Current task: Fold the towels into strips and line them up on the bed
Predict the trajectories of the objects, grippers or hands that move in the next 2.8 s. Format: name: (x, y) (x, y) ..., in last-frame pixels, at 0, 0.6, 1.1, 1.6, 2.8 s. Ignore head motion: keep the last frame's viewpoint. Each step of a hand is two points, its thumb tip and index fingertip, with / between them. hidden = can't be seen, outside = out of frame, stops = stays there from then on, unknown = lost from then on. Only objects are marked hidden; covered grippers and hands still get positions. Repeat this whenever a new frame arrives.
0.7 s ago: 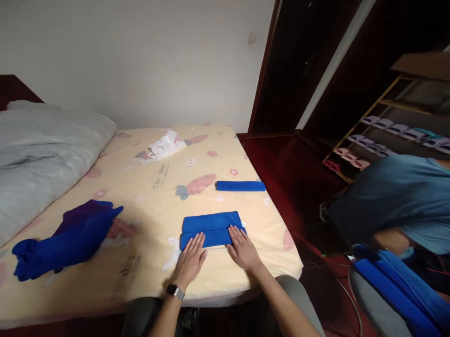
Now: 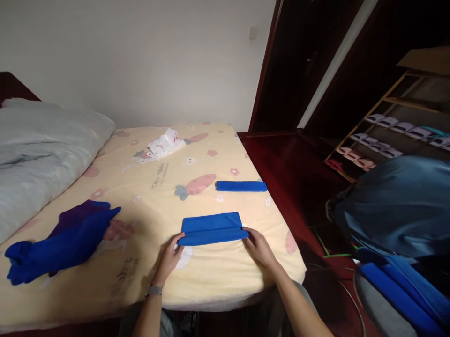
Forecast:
blue towel: (213, 229) (214, 239) (214, 236) (214, 235) (217, 239)
left hand: (182, 244)/(185, 234) (182, 241)/(182, 234) (214, 253)/(216, 235) (192, 247)/(192, 229) (185, 242)/(187, 240)
right hand: (246, 236)/(242, 228) (248, 235)/(245, 231) (219, 256)/(212, 240) (239, 243)/(233, 224) (250, 233)/(245, 232)

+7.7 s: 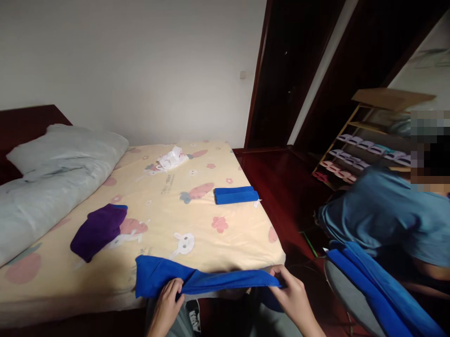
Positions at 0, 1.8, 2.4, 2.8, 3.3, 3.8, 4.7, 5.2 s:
blue towel: (207, 280) (209, 209) (210, 242) (210, 238) (213, 237) (212, 234) (212, 238) (212, 238)
left hand: (181, 292)/(184, 290) (129, 207)/(128, 205) unknown
right hand: (268, 277)/(271, 280) (288, 193)/(286, 192) (307, 205)/(305, 203) (265, 203)/(264, 204) (259, 204)/(258, 205) (219, 224)/(217, 214) (256, 245)/(257, 233) (260, 244)/(260, 233)

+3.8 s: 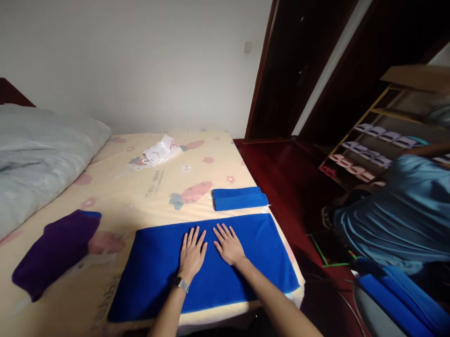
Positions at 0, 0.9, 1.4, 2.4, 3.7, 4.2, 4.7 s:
blue towel: (207, 263) (207, 263) (207, 263) (208, 263) (204, 263) (197, 267) (183, 271)
left hand: (202, 244)/(203, 230) (135, 293)/(131, 275) (132, 292)/(128, 275) (133, 291)/(128, 275) (303, 285)/(303, 281) (261, 287)/(267, 284) (185, 304)/(189, 301)
right hand: (217, 240)/(215, 226) (266, 270)/(266, 252) (271, 269)/(270, 252) (272, 270)/(269, 252) (270, 219)/(268, 212) (256, 211)/(248, 211) (198, 227)/(193, 222)

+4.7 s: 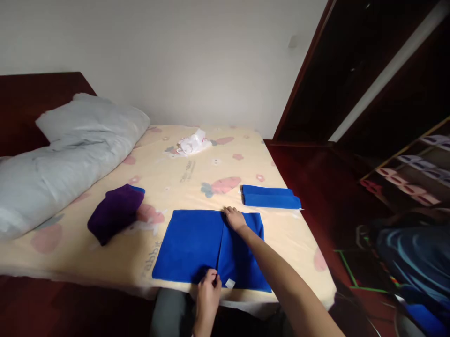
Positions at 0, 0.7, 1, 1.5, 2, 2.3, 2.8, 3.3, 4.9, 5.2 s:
blue towel: (213, 249) (207, 252) (206, 250) (199, 251) (197, 251) (196, 252) (198, 248) (249, 273) (280, 312) (245, 264)
left hand: (216, 276)/(219, 275) (187, 280)/(188, 282) (177, 275)/(177, 279) (157, 273)/(158, 280) (154, 273)/(154, 276) (154, 273)/(153, 275) (148, 271)/(144, 275) (144, 263)/(139, 259) (173, 257)/(169, 245) (213, 211)/(210, 209)
right hand: (228, 214)/(223, 209) (202, 214)/(200, 215) (194, 210)/(193, 209) (182, 209)/(182, 209) (176, 212)/(174, 212) (173, 211)/(173, 212) (212, 198)/(213, 196) (323, 238)/(325, 230) (390, 297)/(396, 294) (282, 218)/(278, 217)

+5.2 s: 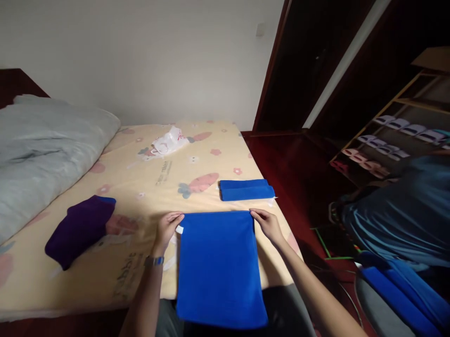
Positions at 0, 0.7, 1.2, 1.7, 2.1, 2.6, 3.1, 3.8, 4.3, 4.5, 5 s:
blue towel: (219, 265) (219, 244) (219, 246) (219, 243) (216, 244) (218, 241) (220, 246) stops
left hand: (185, 215)/(182, 213) (191, 204)/(192, 204) (191, 206)/(192, 206) (197, 204)/(200, 199) (207, 213)/(204, 202) (190, 264)/(186, 254) (188, 286)/(186, 278) (209, 236)/(210, 222) (202, 217)/(198, 207) (190, 219)/(187, 213) (190, 255)/(189, 257)
right hand: (252, 212)/(250, 211) (242, 201)/(240, 201) (243, 203)/(241, 203) (237, 200)/(236, 198) (217, 212)/(220, 202) (252, 246)/(252, 242) (262, 272)/(261, 280) (218, 232)/(220, 218) (234, 213)/(235, 203) (250, 210)/(247, 205) (252, 246)/(253, 249)

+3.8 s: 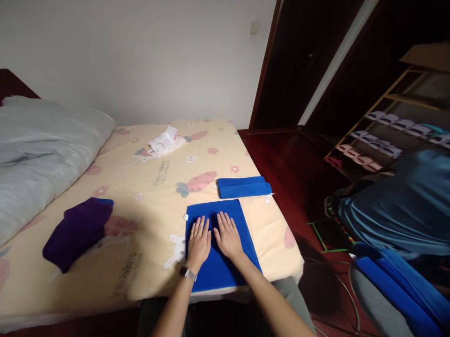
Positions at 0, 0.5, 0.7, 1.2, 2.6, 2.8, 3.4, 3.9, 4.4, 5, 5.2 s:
left hand: (208, 234)/(209, 220) (201, 215)/(196, 205) (189, 218)/(186, 211) (189, 253)/(189, 255) (187, 252)/(187, 256) (188, 243)/(188, 248) (186, 234)/(188, 238) (187, 224)/(188, 230) (192, 205)/(191, 212) unknown
right hand: (217, 230)/(218, 216) (232, 210)/(233, 200) (247, 206)/(244, 202) (251, 241)/(251, 244) (251, 235)/(254, 241) (250, 230)/(250, 234) (247, 223)/(250, 228) (248, 220)/(249, 221) (241, 200)/(241, 202) stops

